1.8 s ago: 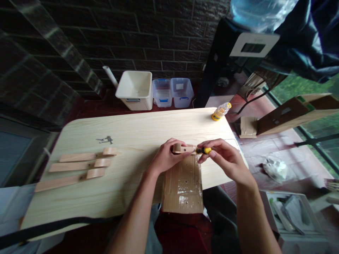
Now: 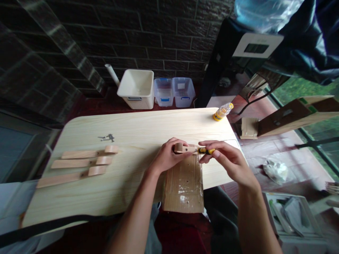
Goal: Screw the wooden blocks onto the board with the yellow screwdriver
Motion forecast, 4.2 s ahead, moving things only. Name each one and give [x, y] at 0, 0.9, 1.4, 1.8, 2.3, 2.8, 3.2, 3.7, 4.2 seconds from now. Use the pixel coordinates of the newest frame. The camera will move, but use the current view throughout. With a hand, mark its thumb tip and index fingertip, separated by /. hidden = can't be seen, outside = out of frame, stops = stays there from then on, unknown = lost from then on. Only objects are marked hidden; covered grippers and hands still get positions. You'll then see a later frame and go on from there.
right hand: [214, 153]/[206, 151] [210, 157]/[209, 150] [213, 154]/[204, 150] [209, 154]/[209, 149] [210, 156]/[208, 150] [213, 155]/[206, 151] [211, 155]/[211, 148] [210, 155]/[213, 151] [210, 156]/[208, 151]

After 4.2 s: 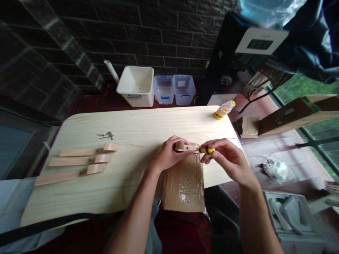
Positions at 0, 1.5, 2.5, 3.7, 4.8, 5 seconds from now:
left hand: [193, 152]/[189, 146] [193, 151]/[189, 146] [190, 155]/[187, 148] [190, 160]/[187, 152] stops
right hand: [212, 154]/[210, 150] [211, 153]/[211, 148] [204, 150]/[205, 147] [204, 159]/[203, 154] stops

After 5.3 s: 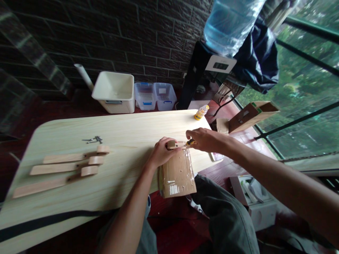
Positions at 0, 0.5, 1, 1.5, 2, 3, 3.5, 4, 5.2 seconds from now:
yellow and black screwdriver: [190, 142] [191, 140] [192, 140] [193, 139] [191, 140] [214, 156] [201, 153] [193, 146] [192, 144]
left hand: [180, 148]/[177, 144] [180, 148]/[177, 144] [181, 149]/[178, 145] [181, 148]/[177, 144] [181, 148]/[177, 144] [174, 153]/[165, 144] [173, 150]/[161, 145] [173, 152]/[167, 147] [178, 154]/[170, 149]
right hand: [191, 146]/[189, 142] [189, 145]/[190, 140] [190, 145]/[191, 140] [190, 144]/[191, 140] [189, 144]/[190, 141] [218, 155]/[215, 160] [198, 152]/[197, 150] [192, 148]/[194, 144] [192, 147]/[190, 144]

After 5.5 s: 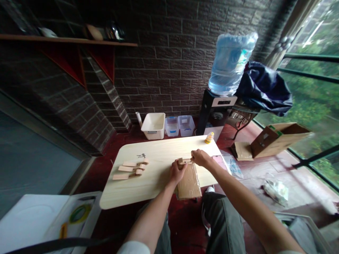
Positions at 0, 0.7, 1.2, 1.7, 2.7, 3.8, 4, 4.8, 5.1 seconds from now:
right hand: [192, 159]/[193, 157] [194, 159]/[193, 156] [194, 158]/[192, 156] [193, 157]/[192, 155] [191, 156]/[191, 155] [192, 153]/[189, 153] [191, 153]/[188, 155] [193, 153]/[189, 151] [194, 157]/[191, 154]

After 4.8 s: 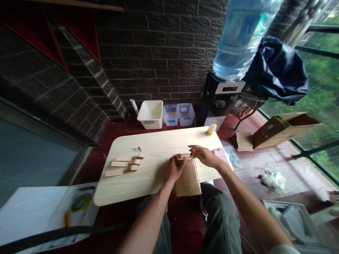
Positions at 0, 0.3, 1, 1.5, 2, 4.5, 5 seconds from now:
yellow and black screwdriver: [192, 155] [193, 154] [193, 154] [193, 153] [191, 154] [214, 167] [213, 172]
curved wooden hook block: [130, 159] [130, 159] [130, 159] [130, 159] [130, 159] hidden [178, 150]
right hand: [193, 151]/[188, 148] [195, 155]/[191, 152] [194, 156]/[191, 155] [193, 155]/[192, 153] [192, 155]/[191, 154] [218, 168]/[215, 171] [217, 169]/[215, 170]

